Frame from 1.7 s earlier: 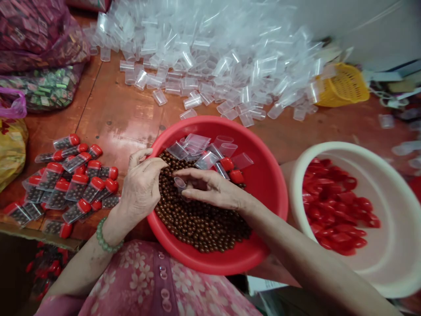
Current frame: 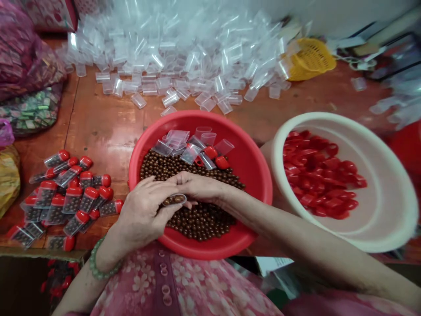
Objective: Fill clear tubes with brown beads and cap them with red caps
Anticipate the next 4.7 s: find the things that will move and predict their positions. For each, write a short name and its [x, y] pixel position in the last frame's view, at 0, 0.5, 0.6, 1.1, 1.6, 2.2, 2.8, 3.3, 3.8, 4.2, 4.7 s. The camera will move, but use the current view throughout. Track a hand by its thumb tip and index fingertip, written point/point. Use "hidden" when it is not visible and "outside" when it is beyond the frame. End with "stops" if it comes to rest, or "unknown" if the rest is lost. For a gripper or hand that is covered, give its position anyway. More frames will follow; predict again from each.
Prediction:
clear plastic tube: [173, 201] [175, 185] [179, 188] [170, 177] [166, 179] [171, 173] [163, 172] [161, 172] [163, 174] [157, 171] [162, 175]
red plastic cap: [199, 162] [199, 162] [199, 162] [199, 162] [199, 159] [212, 162] [190, 179] [195, 169] [201, 171] [183, 170] [194, 164]
left hand: [180, 202]/[187, 192] [182, 193]/[189, 183] [185, 191]/[190, 182] [180, 184]/[182, 178] [180, 191]/[183, 177] [194, 186]/[190, 170] [185, 173]/[182, 163] [181, 171]/[178, 165] [182, 174]/[183, 171] [182, 172]/[176, 170] [187, 182]/[184, 170]
right hand: [167, 194]/[172, 199] [201, 184]/[200, 190] [220, 169]/[217, 175] [217, 159]/[220, 158] [203, 164]/[204, 170] [217, 168]/[220, 167] [193, 184]/[190, 175] [198, 174]/[194, 164] [204, 175]/[198, 166] [181, 181]/[177, 166] [194, 171]/[188, 159]

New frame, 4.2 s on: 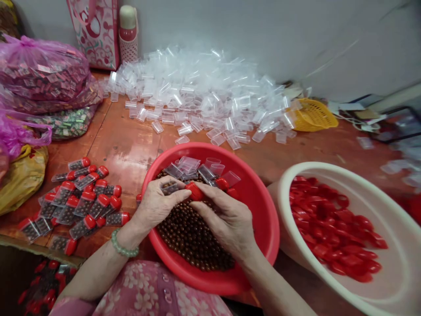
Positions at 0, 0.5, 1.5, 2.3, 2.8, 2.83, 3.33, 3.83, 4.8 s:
clear plastic tube: [171, 188] [176, 193] [178, 190] [176, 189] [177, 191] [177, 191] [178, 192] [181, 193] [186, 196]
red plastic cap: [195, 191] [205, 188] [196, 193] [194, 195] [194, 197] [194, 197] [194, 197] [196, 199] hidden
left hand: [194, 193]/[188, 190] [198, 202]/[195, 192] [194, 198]/[190, 191] [189, 195]/[189, 190] [188, 197]/[190, 193] [188, 197]/[190, 192] [188, 199]/[190, 193] [191, 202]/[191, 197] [193, 205]/[200, 194]
right hand: [192, 201]/[189, 187] [204, 194]/[200, 182] [202, 191]/[190, 190] [184, 205]/[187, 177] [188, 201]/[185, 181] [188, 202]/[185, 180] [194, 204]/[190, 188] [199, 201]/[194, 191] unknown

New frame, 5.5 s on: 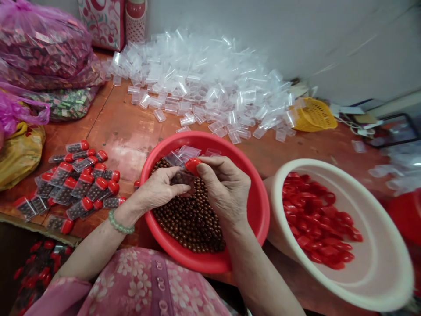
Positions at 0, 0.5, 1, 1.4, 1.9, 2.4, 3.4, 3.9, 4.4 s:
clear plastic tube: [184, 180] [185, 182] [186, 183] [186, 183] [187, 183] [186, 181] [180, 186] [177, 190] hidden
red plastic cap: [193, 166] [189, 171] [189, 173] [190, 173] [187, 174] [185, 173] [180, 172] [175, 178] [149, 167]
left hand: [192, 190]/[198, 182] [191, 192]/[197, 185] [190, 191]/[195, 188] [189, 192]/[194, 188] [190, 193]/[194, 189] [191, 189]/[192, 186] [181, 157]/[194, 180] [175, 165]/[179, 181] [166, 155]/[177, 161]
right hand: [197, 165]/[197, 161] [193, 169]/[190, 167] [194, 172]/[190, 169] [193, 174]/[190, 169] [190, 176]/[189, 171] [171, 194]/[185, 163] [170, 192]/[178, 164] [165, 192]/[168, 168] unknown

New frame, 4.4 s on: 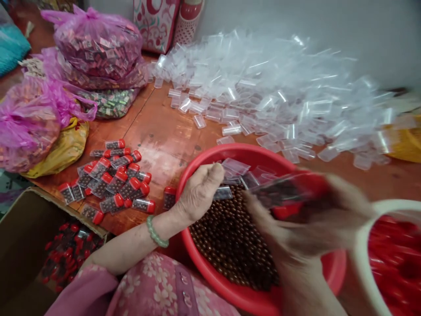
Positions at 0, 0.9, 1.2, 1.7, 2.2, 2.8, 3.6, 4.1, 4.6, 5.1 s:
red plastic cap: [190, 174] [156, 156] stops
clear plastic tube: [222, 193] [216, 192] [210, 196] [200, 204] [222, 193] [225, 192] [231, 199] [229, 194] [223, 189] [223, 182]
red plastic cap: [284, 209] [284, 209] [284, 209] [284, 209] [284, 209] [284, 209] [291, 218] [296, 225] [248, 224] [243, 223]
red plastic cap piece: [273, 195] [273, 195] [273, 195] [273, 195] [273, 195] [273, 195] [284, 197] [294, 199] [248, 200] [246, 200]
left hand: [220, 165]/[228, 173] [156, 159]/[151, 159] [162, 158]/[161, 152] [196, 179]/[201, 165] [206, 195]/[220, 169] [244, 204]/[243, 180] [250, 211]/[249, 200] [243, 206]/[245, 197] [250, 202]/[240, 192] [246, 195]/[236, 190]

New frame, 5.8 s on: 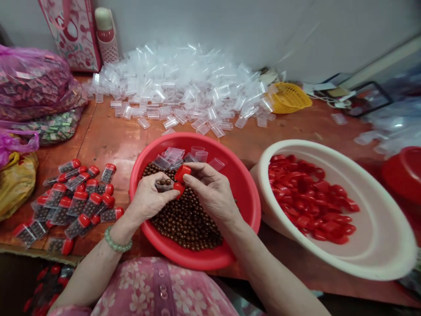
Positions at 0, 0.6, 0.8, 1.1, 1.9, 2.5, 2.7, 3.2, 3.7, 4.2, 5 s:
clear plastic tube: [164, 185] [156, 178] [158, 178] [159, 178] [158, 178] [158, 177] [159, 177] [161, 178] [162, 180] [167, 184] [168, 183]
red plastic cap: [183, 174] [175, 163] [176, 163] [177, 164] [178, 167] [177, 165] [179, 165] [176, 167] [172, 162] [166, 175] [167, 173]
red plastic cap piece: [179, 188] [174, 178] [174, 178] [175, 178] [176, 182] [171, 185] [171, 186] [170, 189] hidden hidden hidden
left hand: [183, 191]/[173, 191] [178, 182]/[167, 180] [178, 182]/[167, 180] [179, 182]/[168, 180] [178, 184]/[170, 179] [178, 183]/[170, 180] [179, 185]/[171, 181] [179, 187]/[171, 181] [178, 194]/[177, 181] [180, 195]/[179, 186] [181, 189]/[180, 182]
right hand: [183, 176]/[184, 167] [167, 191]/[170, 182] [171, 189]/[173, 182] [175, 184]/[177, 181] [177, 189]/[183, 184] [177, 186]/[183, 183] [179, 179]/[184, 173] [175, 173]/[178, 162] [179, 169]/[171, 158] [178, 175]/[166, 173] [178, 174]/[168, 172]

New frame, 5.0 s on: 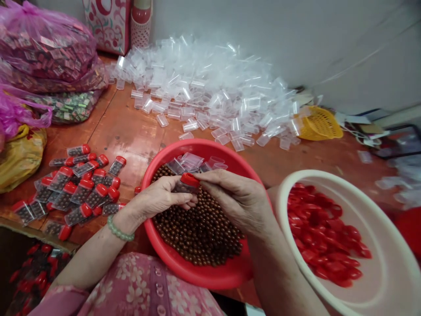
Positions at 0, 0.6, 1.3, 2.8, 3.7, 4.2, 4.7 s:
clear plastic tube: [186, 190] [184, 192] [174, 199] [173, 188] [162, 190] [128, 173] [104, 161]
red plastic cap: [190, 180] [188, 185] [182, 192] [175, 178] [164, 178] [134, 166] [112, 157]
left hand: [202, 201]/[199, 192] [197, 204]/[195, 198] [194, 181]/[194, 199] [203, 201]/[202, 195] [183, 181]/[183, 172] [108, 160]/[108, 157] [151, 165]/[154, 159]
right hand: [201, 184]/[190, 179] [201, 189]/[191, 185] [196, 201]/[184, 192] [164, 212]/[177, 166] [171, 201]/[180, 163] [184, 197]/[185, 193] [195, 174]/[193, 172]

